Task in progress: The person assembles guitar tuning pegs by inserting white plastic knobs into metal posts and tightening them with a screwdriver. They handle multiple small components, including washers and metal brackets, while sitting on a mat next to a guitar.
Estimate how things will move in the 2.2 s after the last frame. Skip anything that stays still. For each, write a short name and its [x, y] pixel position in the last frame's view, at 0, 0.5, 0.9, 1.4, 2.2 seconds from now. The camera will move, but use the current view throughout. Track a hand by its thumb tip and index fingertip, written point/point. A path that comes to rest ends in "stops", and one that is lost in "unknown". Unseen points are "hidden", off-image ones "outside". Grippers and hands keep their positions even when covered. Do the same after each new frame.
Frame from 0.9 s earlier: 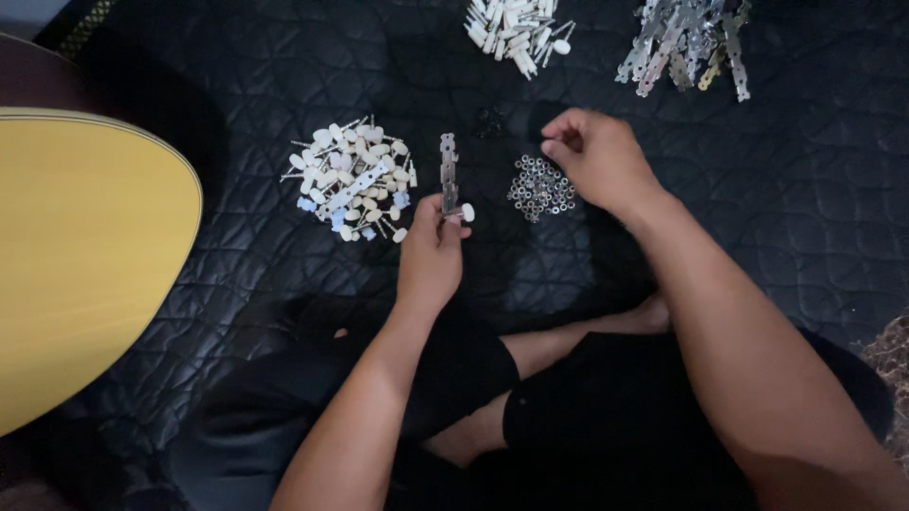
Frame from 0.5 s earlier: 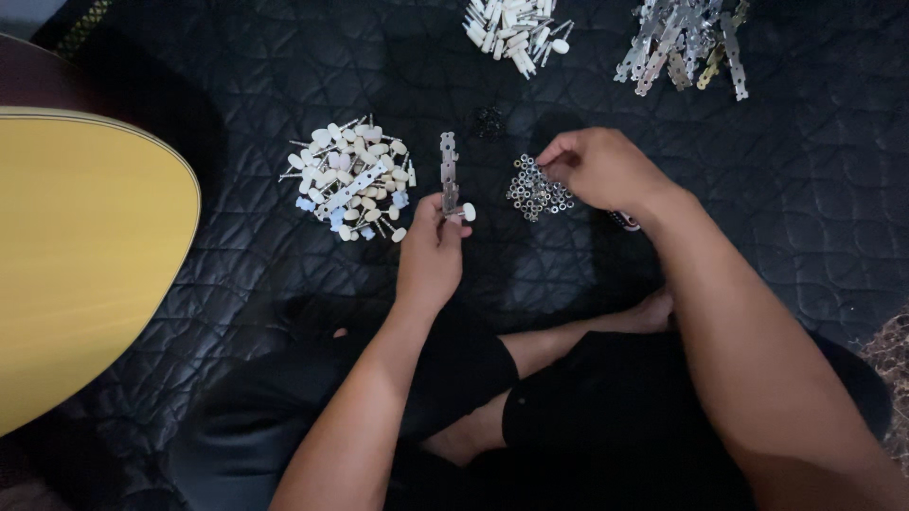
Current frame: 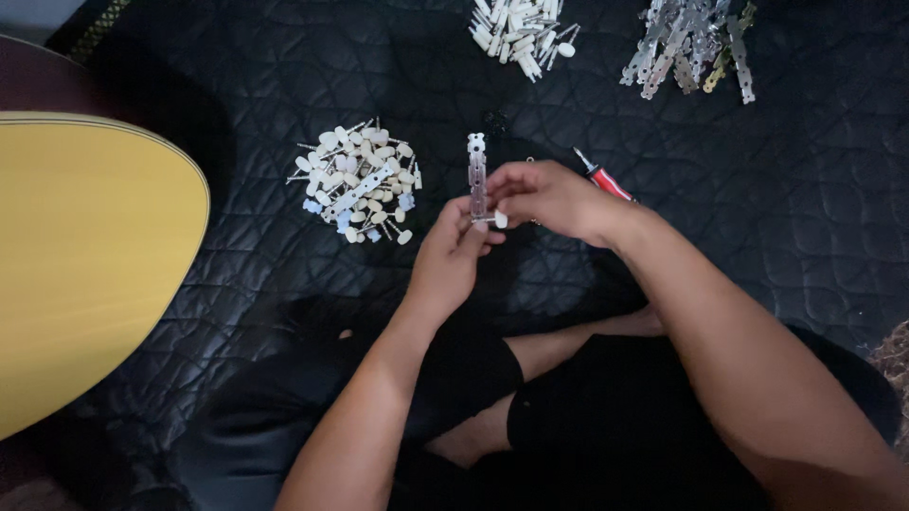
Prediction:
metal tuner plate with white knob: [477, 180] [484, 182] [457, 180] stops
small round metal gear: hidden hidden [534, 155] [525, 169] [534, 137]
right hand: [496, 209]/[477, 198] [500, 206]/[486, 205] [547, 160]/[534, 150] [540, 168]/[529, 171] [551, 142]/[538, 130]

